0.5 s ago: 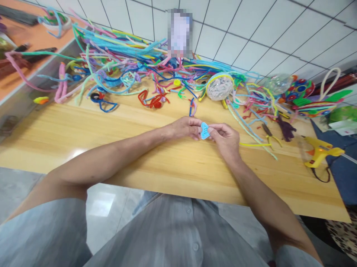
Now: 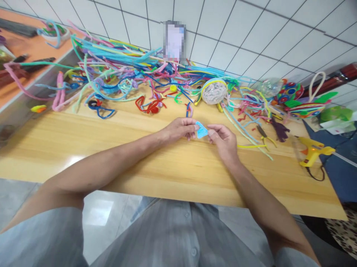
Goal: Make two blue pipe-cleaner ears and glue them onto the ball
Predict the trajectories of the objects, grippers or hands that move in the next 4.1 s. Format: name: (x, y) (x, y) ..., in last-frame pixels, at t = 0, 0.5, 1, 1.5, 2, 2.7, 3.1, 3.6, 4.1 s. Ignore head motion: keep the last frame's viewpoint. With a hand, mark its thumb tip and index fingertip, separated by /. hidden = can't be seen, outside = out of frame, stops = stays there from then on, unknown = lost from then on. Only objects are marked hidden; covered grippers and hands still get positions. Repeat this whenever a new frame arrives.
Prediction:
solid blue pipe-cleaner ear: (201, 132) (201, 132) (203, 133) (203, 137) (204, 136) (204, 137) (205, 132) (203, 133) (187, 121)
open blue pipe-cleaner triangle: (201, 128) hidden hidden hidden (207, 135) (207, 135) (207, 134) stops
left hand: (204, 129)/(201, 129) (206, 127)/(202, 127) (209, 142)/(208, 128) (204, 143)/(206, 135) (201, 143)/(209, 133) (201, 144)/(210, 134) (206, 135)/(207, 132) (204, 139)/(204, 132) (184, 116)/(188, 116)
right hand: (207, 130)/(206, 128) (203, 132)/(204, 132) (207, 131)/(209, 134) (206, 137)/(206, 135) (206, 136)/(206, 135) (207, 136)/(205, 134) (211, 131)/(205, 126) (206, 134)/(204, 129) (209, 132)/(208, 129)

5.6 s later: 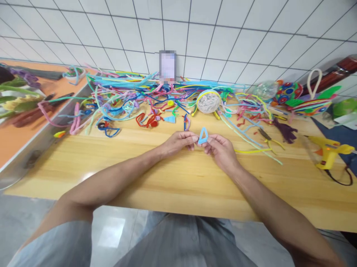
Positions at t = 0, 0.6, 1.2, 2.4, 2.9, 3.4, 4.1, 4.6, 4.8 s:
open blue pipe-cleaner triangle: (203, 136) (196, 143) (200, 142) (198, 141) (201, 141) (201, 140) (205, 138) stops
left hand: (201, 140)/(199, 145) (201, 148)/(195, 151) (201, 147)/(200, 151) (201, 144)/(194, 150) (200, 143)/(198, 144) (198, 150)/(200, 146) (199, 159)/(202, 145) (199, 162)/(203, 147) (198, 161)/(203, 147)
right hand: (205, 139)/(206, 141) (201, 144)/(201, 148) (203, 141)/(204, 145) (201, 144)/(203, 148) (205, 142)/(206, 147) (210, 139)/(210, 139) (219, 137)/(217, 134) (215, 142)/(212, 137) (218, 141)/(216, 136)

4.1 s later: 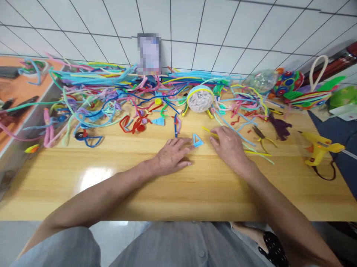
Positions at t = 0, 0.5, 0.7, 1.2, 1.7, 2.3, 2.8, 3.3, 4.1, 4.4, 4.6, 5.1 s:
long yellow pipe cleaner: (244, 151) (240, 149) (243, 150) (235, 146) stops
left hand: (191, 163)/(194, 147) (191, 166)/(195, 149) (190, 165)/(195, 149) (190, 165)/(195, 151) (190, 168)/(195, 147) (190, 168)/(195, 147) (189, 167)/(195, 146) (189, 167)/(195, 147) (194, 157)/(198, 145) (199, 115)/(202, 115) (197, 72)/(201, 71) (192, 89)/(194, 81)
right hand: (212, 137)/(210, 134) (207, 144)/(204, 138) (210, 142)/(209, 136) (200, 149)/(197, 145) (200, 148)/(196, 148) (198, 149)/(193, 144) (198, 148)/(193, 146) (197, 147)/(194, 145) (199, 146)/(196, 145) (199, 146)/(195, 145) (203, 146)/(199, 145) (246, 85)/(243, 87)

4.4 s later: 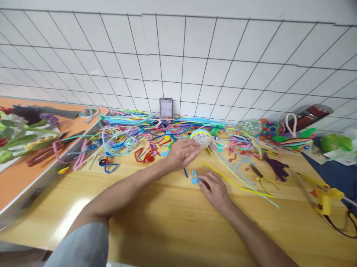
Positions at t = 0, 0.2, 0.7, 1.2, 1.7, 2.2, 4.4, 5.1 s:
long light-blue pipe cleaner: hidden hidden hidden hidden hidden (208, 120) (231, 163) (218, 175)
left hand: (198, 152)/(201, 152) (198, 121)/(201, 119) (195, 129)/(197, 124) (195, 129)/(197, 123) (194, 129)/(196, 124) (194, 130)/(197, 125) (197, 105)/(195, 112) (192, 201)/(185, 207)
right hand: (200, 180)/(197, 178) (203, 180)/(200, 179) (235, 131)/(233, 132) (235, 132)/(232, 133) (234, 132)/(232, 133) (223, 119)/(221, 120) (242, 197)/(243, 200) (194, 180)/(196, 179)

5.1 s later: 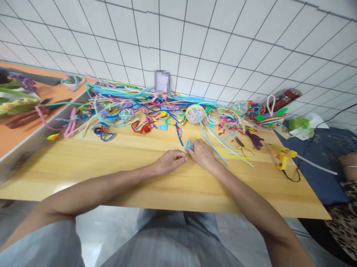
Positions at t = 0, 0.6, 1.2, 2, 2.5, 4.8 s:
open blue pipe-cleaner triangle: (189, 145) (184, 144) (197, 147) (198, 147) (196, 146) (193, 140)
left hand: (188, 160)/(182, 166) (188, 156)/(182, 159) (199, 147)/(193, 153) (201, 151)/(196, 151) (198, 147)/(195, 150) (196, 143)/(192, 147)
right hand: (189, 149)/(190, 148) (183, 147)/(186, 145) (197, 149)/(201, 153) (197, 149)/(200, 154) (197, 151)/(198, 155) unknown

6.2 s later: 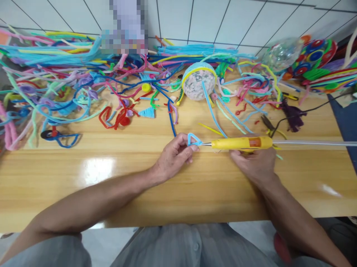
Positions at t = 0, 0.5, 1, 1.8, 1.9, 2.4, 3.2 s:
right hand: (233, 147)/(235, 146) (234, 147)/(237, 149) (235, 147)/(238, 150) (235, 148)/(237, 151) (235, 148)/(237, 151) (236, 148)/(238, 151) (236, 149)/(241, 154)

